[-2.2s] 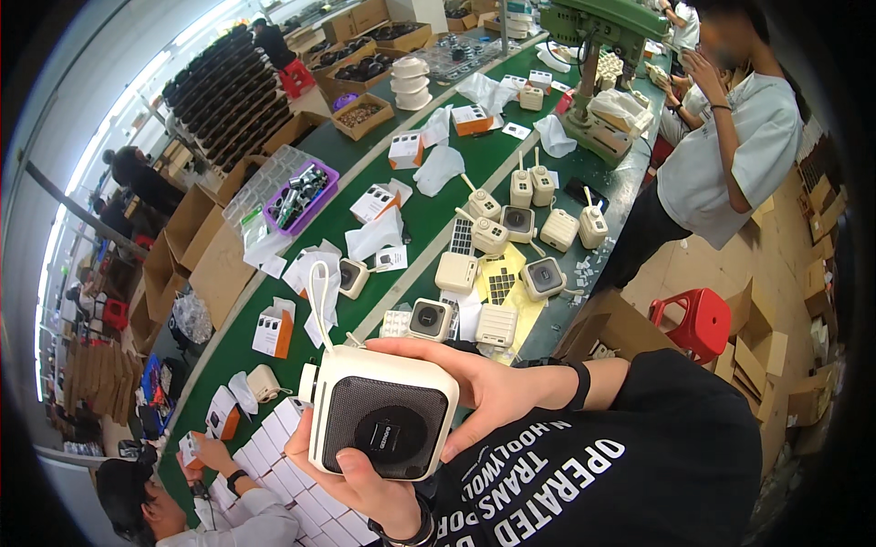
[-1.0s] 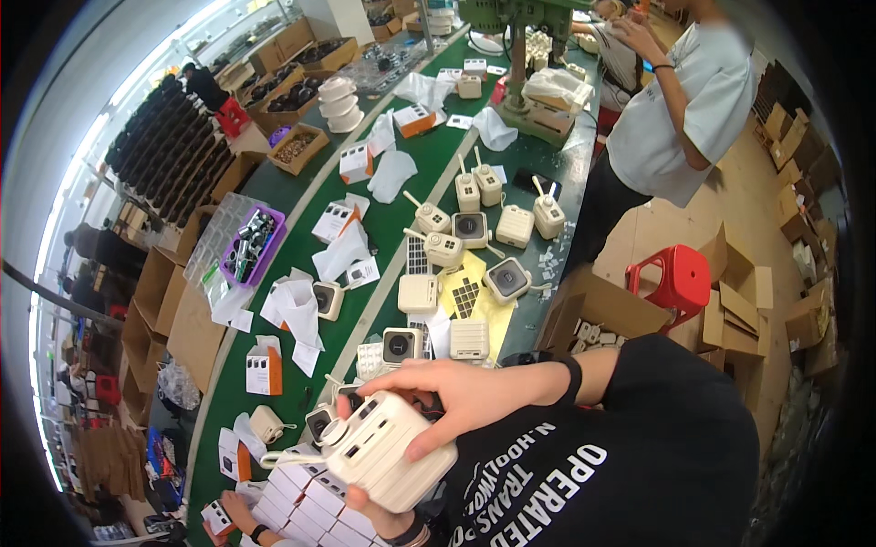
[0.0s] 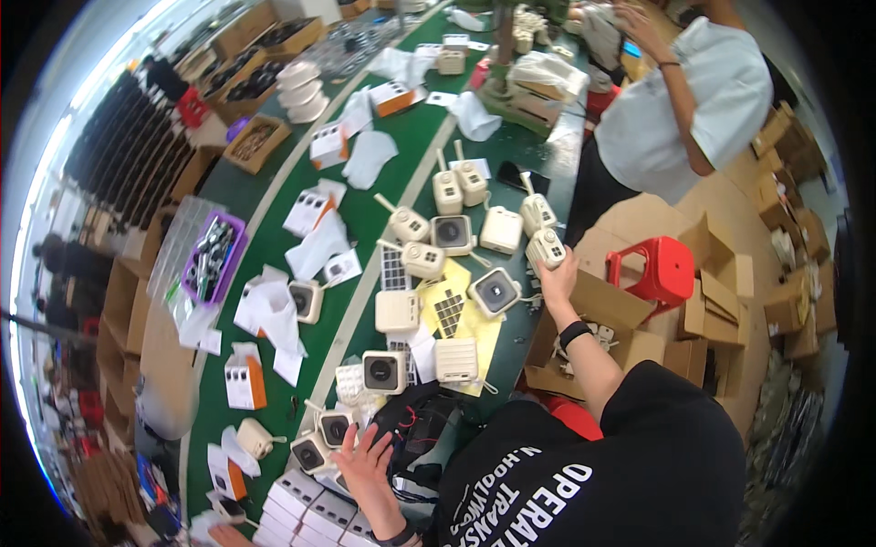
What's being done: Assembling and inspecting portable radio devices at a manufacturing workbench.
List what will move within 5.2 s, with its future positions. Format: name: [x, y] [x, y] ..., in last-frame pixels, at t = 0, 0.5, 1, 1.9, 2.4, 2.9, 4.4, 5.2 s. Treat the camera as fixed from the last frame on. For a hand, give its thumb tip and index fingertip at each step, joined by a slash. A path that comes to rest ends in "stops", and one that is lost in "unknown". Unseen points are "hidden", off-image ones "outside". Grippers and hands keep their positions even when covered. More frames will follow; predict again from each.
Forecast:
cream portable radio with strap: [304, 301] [304, 301] [312, 286] outside outside outside [515, 184] [515, 198]
left hand: [327, 453]/[352, 428] [343, 500]/[360, 472] outside/[378, 539] outside outside outside/[320, 524] [386, 491]/[364, 469] [384, 509]/[358, 500]
right hand: [539, 262]/[565, 245] [383, 292]/[386, 253] [313, 303]/[318, 266] outside outside/[323, 546] outside/[314, 524] [522, 199]/[529, 178] [289, 373]/[257, 358]

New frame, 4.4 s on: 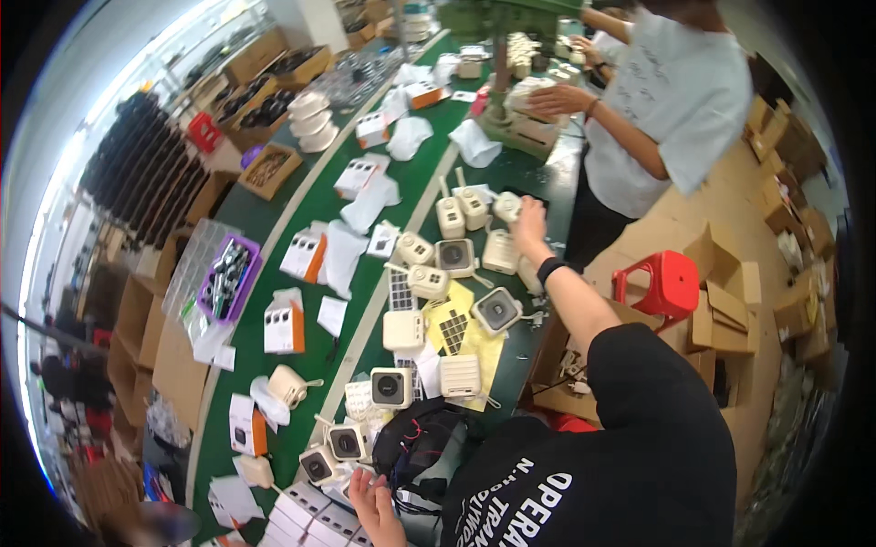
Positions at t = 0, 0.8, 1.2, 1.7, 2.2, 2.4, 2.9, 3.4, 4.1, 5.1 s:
cream portable radio with strap: [287, 386] [287, 386] [318, 362] [411, 522] [363, 519] [364, 520] [371, 518] [354, 519] stops
left hand: [379, 491]/[361, 471] [380, 512]/[355, 504] [375, 535]/[356, 530] outside/[361, 544] outside outside outside outside outside outside
right hand: [516, 222]/[522, 201] [298, 387]/[268, 372] [310, 380]/[314, 348] [367, 523]/[382, 539] [357, 517]/outside [358, 519]/outside [355, 511]/[369, 543] outside outside outside

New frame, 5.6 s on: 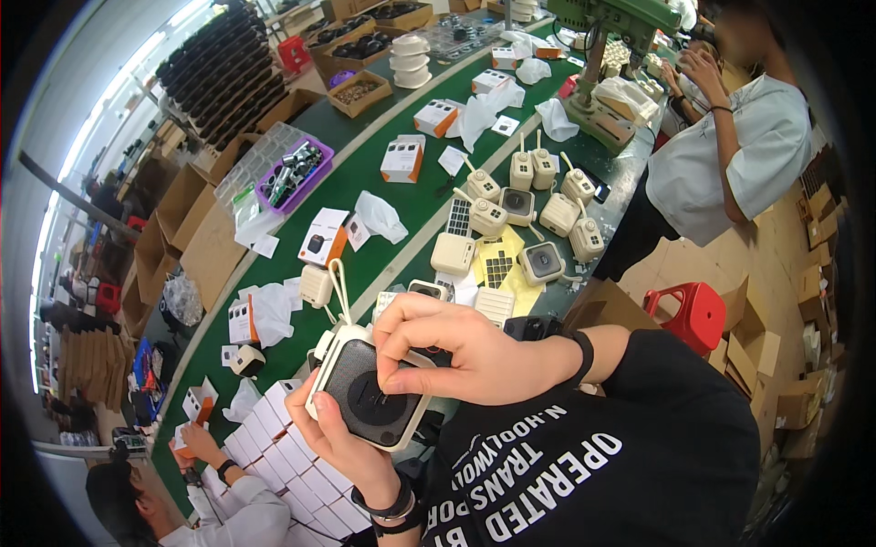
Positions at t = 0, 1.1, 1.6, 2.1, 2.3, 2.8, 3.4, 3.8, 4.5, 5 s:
cream portable radio with strap: [370, 390] [383, 382] [347, 376] [363, 354] [359, 370] [390, 345] [416, 176] [410, 173] stops
cream portable radio with strap: [316, 284] [316, 284] [316, 284] [316, 284] [316, 284] [316, 284] [316, 284] [316, 284] [346, 179] [357, 365]
left hand: [315, 396]/[318, 379] [322, 381]/[339, 359] [316, 385]/[344, 356] [306, 393]/[320, 350] [347, 402]/[337, 362] [377, 389]/[350, 362] [397, 370]/[373, 356] [363, 393]/[346, 391] [358, 405]/[339, 403] [297, 387]/[278, 356]
right hand: [395, 394]/[390, 386] [391, 298]/[364, 301] [378, 402]/[367, 316] [388, 404]/[384, 275] [386, 427]/[365, 324] [400, 346]/[380, 305] [418, 200]/[434, 180] [364, 230]/[364, 194] [373, 240]/[388, 216] [364, 338]/[360, 363]

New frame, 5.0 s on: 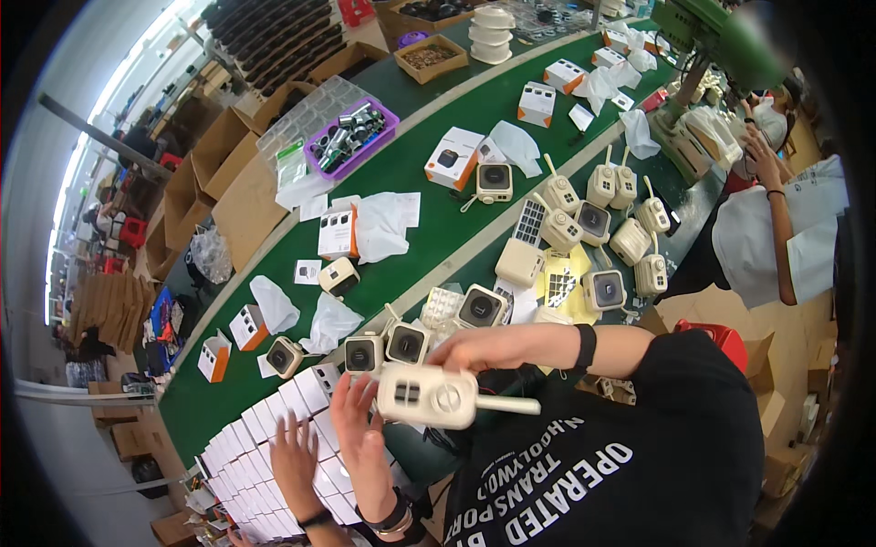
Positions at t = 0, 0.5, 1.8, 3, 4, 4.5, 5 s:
cream portable radio with strap: [427, 395] [428, 435] [415, 447] [659, 229] [666, 240] stops
cream portable radio with strap: [339, 276] [339, 276] [339, 276] [339, 276] [389, 278] [463, 458] [413, 435]
left hand: [377, 432]/[344, 378] [401, 457]/[412, 417] [374, 499]/[393, 432] [459, 395]/[455, 374] [382, 469]/[359, 458] [503, 516]/[415, 501] [381, 482]/[377, 443]
right hand: [439, 369]/[425, 387] [453, 421]/[449, 425] [472, 527]/[449, 506] [659, 228]/[680, 223] [405, 300]/[406, 264] [510, 501]/[464, 437] [503, 460]/[455, 430]

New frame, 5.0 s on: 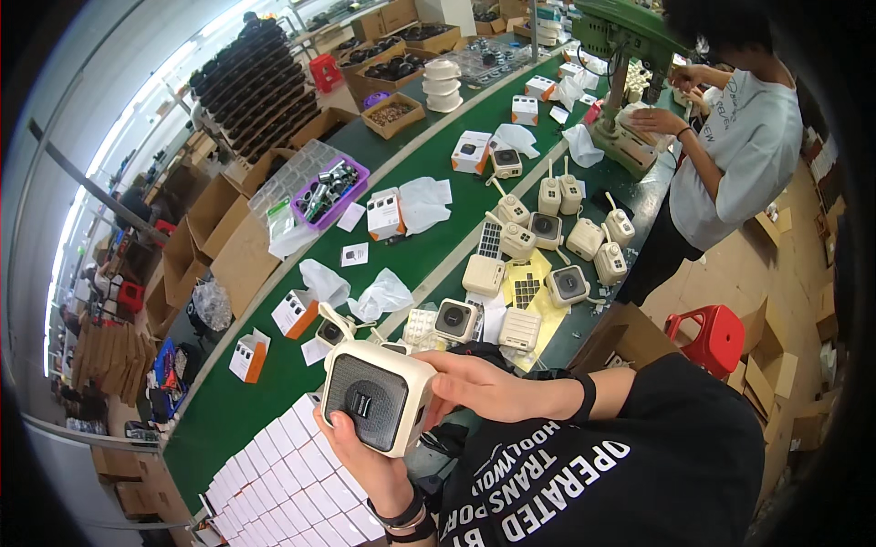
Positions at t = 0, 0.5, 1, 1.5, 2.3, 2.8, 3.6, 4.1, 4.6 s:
cream portable radio with strap: [375, 398] [377, 407] [383, 411] [376, 400] [393, 386] [383, 369] [399, 412] [386, 362] [419, 372]
left hand: [333, 412]/[336, 389] [337, 430]/[322, 402] [354, 454]/[362, 393] [326, 431]/[353, 382] [331, 395]/[365, 364] [433, 401]/[349, 364] [378, 443]/[358, 376] [364, 356]/[412, 321] [430, 360]/[412, 324]
right hand: [432, 378]/[398, 370] [421, 396]/[391, 378] [430, 462]/[407, 441] [421, 373]/[383, 332] [430, 405]/[395, 340] [430, 389]/[413, 354] [444, 402]/[447, 397] [451, 347]/[438, 292] [470, 283]/[451, 315]

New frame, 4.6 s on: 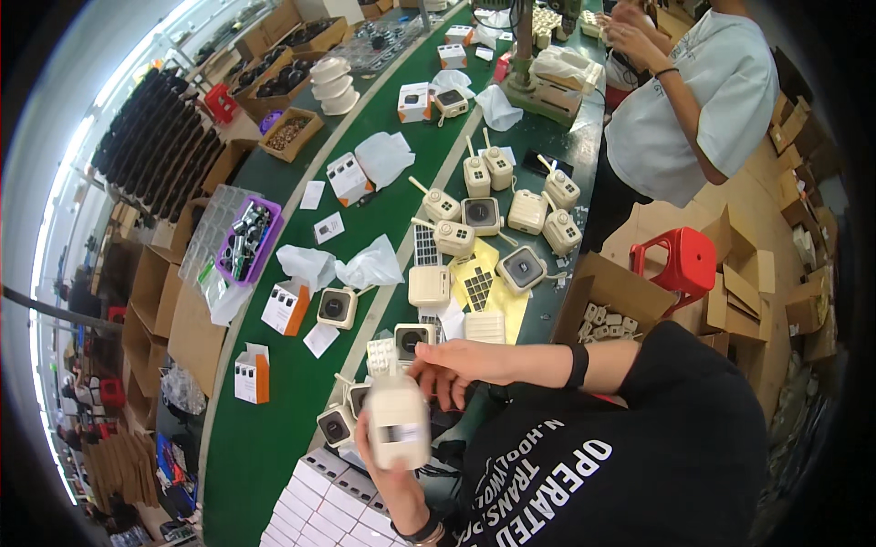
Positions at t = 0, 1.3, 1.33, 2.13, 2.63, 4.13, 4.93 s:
cream portable radio with strap: [397, 421] [362, 207] stops
cream portable radio with strap: [337, 306] [340, 298] [341, 303] [387, 501] [358, 491] [366, 489] [360, 480]
left hand: [400, 454]/[369, 408] [365, 458]/[329, 457] [360, 462]/[324, 461] outside/[319, 522] outside/[304, 532] [368, 545]/[332, 519] [364, 535]/[331, 497]
right hand: [415, 352]/[407, 379] [341, 309]/[341, 266] [339, 314]/[338, 270] [431, 527]/[360, 539] [411, 540]/[338, 483] outside [398, 521]/[338, 455]

